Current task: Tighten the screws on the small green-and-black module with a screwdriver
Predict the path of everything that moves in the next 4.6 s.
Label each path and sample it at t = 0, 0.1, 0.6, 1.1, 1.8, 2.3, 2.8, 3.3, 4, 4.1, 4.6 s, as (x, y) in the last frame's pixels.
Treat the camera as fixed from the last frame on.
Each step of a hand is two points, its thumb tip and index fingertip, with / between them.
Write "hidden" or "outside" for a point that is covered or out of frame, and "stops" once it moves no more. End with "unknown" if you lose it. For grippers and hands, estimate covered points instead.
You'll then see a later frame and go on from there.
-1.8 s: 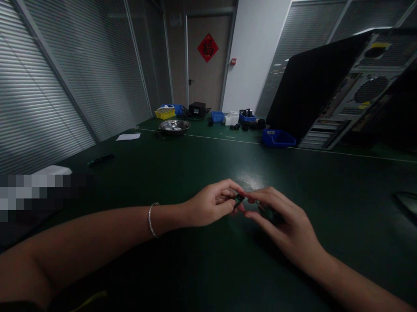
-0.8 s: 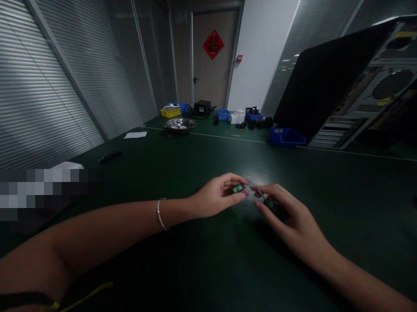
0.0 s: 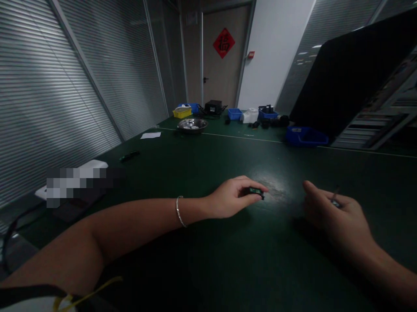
small black module housing: (256, 192) (257, 192) (259, 194) (265, 197) (259, 190) (261, 187) (264, 192) (267, 192) (265, 182) (270, 187) (281, 217)
small green circuit board: (257, 190) (258, 190) (259, 193) (265, 196) (260, 188) (261, 187) (264, 192) (267, 190) (261, 183) (267, 188) hidden
small dark-handled screwdriver: (335, 201) (336, 202) (348, 201) (352, 223) (291, 202) (290, 203) (296, 206) (298, 207) (297, 203) stops
left hand: (262, 199)/(272, 192) (262, 199)/(272, 193) (266, 202)/(275, 194) (268, 206)/(268, 193) (269, 197)/(261, 187) (267, 195)/(261, 184) (271, 200)/(265, 188) (272, 199)/(268, 188) (266, 190)/(269, 180) (270, 192)/(273, 181) (266, 191)/(271, 190)
right hand: (303, 187)/(312, 207) (301, 189)/(308, 205) (310, 186)/(326, 211) (304, 198)/(321, 233) (287, 207)/(283, 201) (283, 204)/(276, 201) (286, 207)/(280, 204) (288, 208)/(283, 205) (291, 207)/(283, 203) (292, 207)/(283, 203) (289, 204)/(279, 198)

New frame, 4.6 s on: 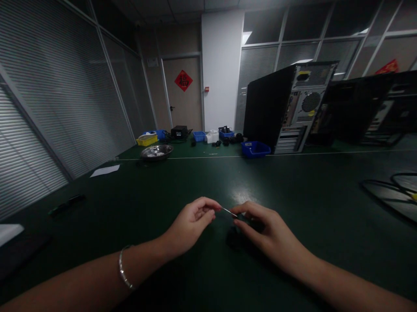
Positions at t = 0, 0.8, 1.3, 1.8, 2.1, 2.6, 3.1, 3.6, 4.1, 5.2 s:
small black module housing: (233, 240) (224, 224) (217, 214) (218, 210) (221, 210) (218, 213) (216, 213) (220, 211) (218, 208) (222, 215)
left hand: (217, 213)/(223, 211) (230, 228)/(230, 218) (218, 205)/(215, 204) (222, 214)/(222, 200) (221, 213)/(220, 205) (225, 217)/(223, 208) (226, 219)/(223, 210) (223, 211)/(224, 203) (221, 214)/(225, 199) (223, 215)/(229, 211)

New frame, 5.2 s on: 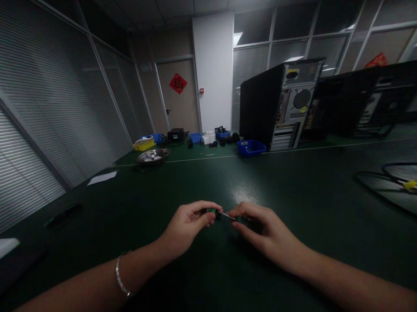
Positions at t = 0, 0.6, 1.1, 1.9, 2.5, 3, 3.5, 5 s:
small black module housing: (216, 215) (220, 233) (225, 242) (219, 241) (217, 226) (219, 226) (219, 227) (225, 229)
small green circuit board: (213, 211) (221, 230) (237, 253) (237, 253) (242, 255) (241, 248) (240, 246) (230, 230)
small dark-handled screwdriver: (240, 220) (242, 215) (242, 216) (253, 241) (252, 239) (251, 236) (250, 233) (240, 229)
left hand: (217, 215)/(223, 211) (224, 237)/(227, 229) (222, 235)/(235, 236) (229, 270)/(226, 234) (229, 247)/(225, 218) (229, 248)/(226, 218) (229, 247)/(228, 219) (229, 235)/(231, 225)
right hand: (234, 224)/(227, 222) (235, 218)/(229, 216) (234, 220)/(228, 218) (253, 274)/(244, 254) (251, 267)/(242, 253) (250, 259)/(237, 248) (250, 255)/(237, 244) (227, 240)/(227, 233)

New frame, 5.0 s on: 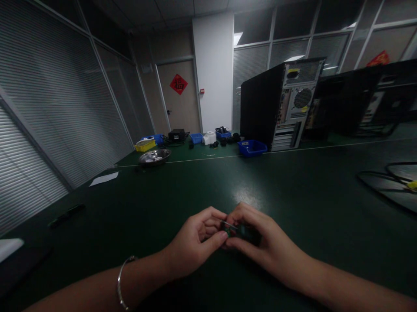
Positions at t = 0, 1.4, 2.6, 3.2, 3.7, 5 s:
small black module housing: (226, 230) (212, 215) (215, 219) (213, 215) (219, 211) (220, 219)
small green circuit board: (231, 231) (211, 213) (216, 218) (212, 213) (219, 214) (218, 214)
left hand: (230, 237)/(233, 226) (219, 221)/(220, 208) (223, 226)/(225, 216) (222, 219)/(222, 208) (220, 214)/(219, 200) (222, 219)/(219, 211)
right hand: (229, 241)/(228, 234) (236, 227)/(227, 222) (234, 229)/(225, 224) (234, 228)/(225, 222) (234, 229)/(219, 216) (236, 225)/(223, 218)

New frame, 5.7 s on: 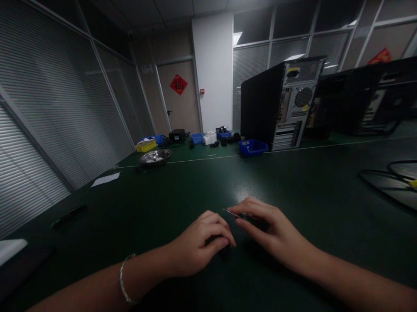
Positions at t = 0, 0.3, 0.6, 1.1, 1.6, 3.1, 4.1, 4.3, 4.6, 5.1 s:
small black module housing: (225, 250) (224, 249) (223, 243) (221, 223) (226, 231) (220, 221) (217, 219) stops
small green circuit board: (227, 233) (231, 243) (231, 250) (233, 223) (230, 231) hidden (217, 217) (216, 217) (216, 215) hidden
small dark-handled screwdriver: (245, 218) (246, 224) (243, 235) (250, 220) (246, 226) (246, 221) (243, 223) stops
left hand: (229, 241)/(239, 249) (229, 239)/(229, 232) (240, 276)/(224, 238) (230, 241)/(227, 217) (236, 255)/(229, 223) (224, 221)/(219, 214) (225, 226)/(226, 216) (225, 225)/(225, 216) (226, 222)/(225, 215) (223, 217)/(223, 210)
right hand: (238, 221)/(227, 213) (240, 234)/(231, 227) (239, 252)/(232, 237) (239, 231)/(237, 224) (236, 240)/(237, 235) (241, 228)/(235, 225) (240, 228)/(224, 221) (241, 229)/(225, 223) (240, 229)/(226, 226) (239, 228)/(224, 219)

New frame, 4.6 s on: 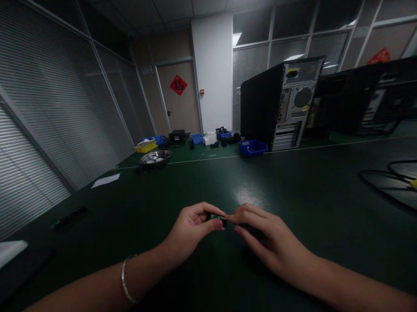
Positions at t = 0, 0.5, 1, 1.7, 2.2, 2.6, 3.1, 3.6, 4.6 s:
small black module housing: (220, 221) (219, 219) (219, 214) (221, 217) (218, 211) (219, 215) (221, 218) (218, 222) (221, 222)
small green circuit board: (216, 217) hidden hidden (220, 213) (218, 208) (220, 213) (219, 215) (219, 220) (221, 221)
left hand: (225, 223)/(224, 216) (222, 218)/(222, 211) (218, 210)/(221, 207) (220, 214)/(218, 209) (217, 211)/(218, 203) (221, 219)/(221, 209) (223, 220)/(221, 211) (220, 224)/(226, 220) (221, 225)/(225, 218)
right hand: (240, 230)/(226, 227) (238, 229)/(224, 220) (236, 232)/(223, 219) (239, 227)/(223, 214) (239, 225)/(224, 216) (239, 224)/(223, 215) (239, 226)/(223, 217) (241, 230)/(225, 224) (240, 231)/(227, 227)

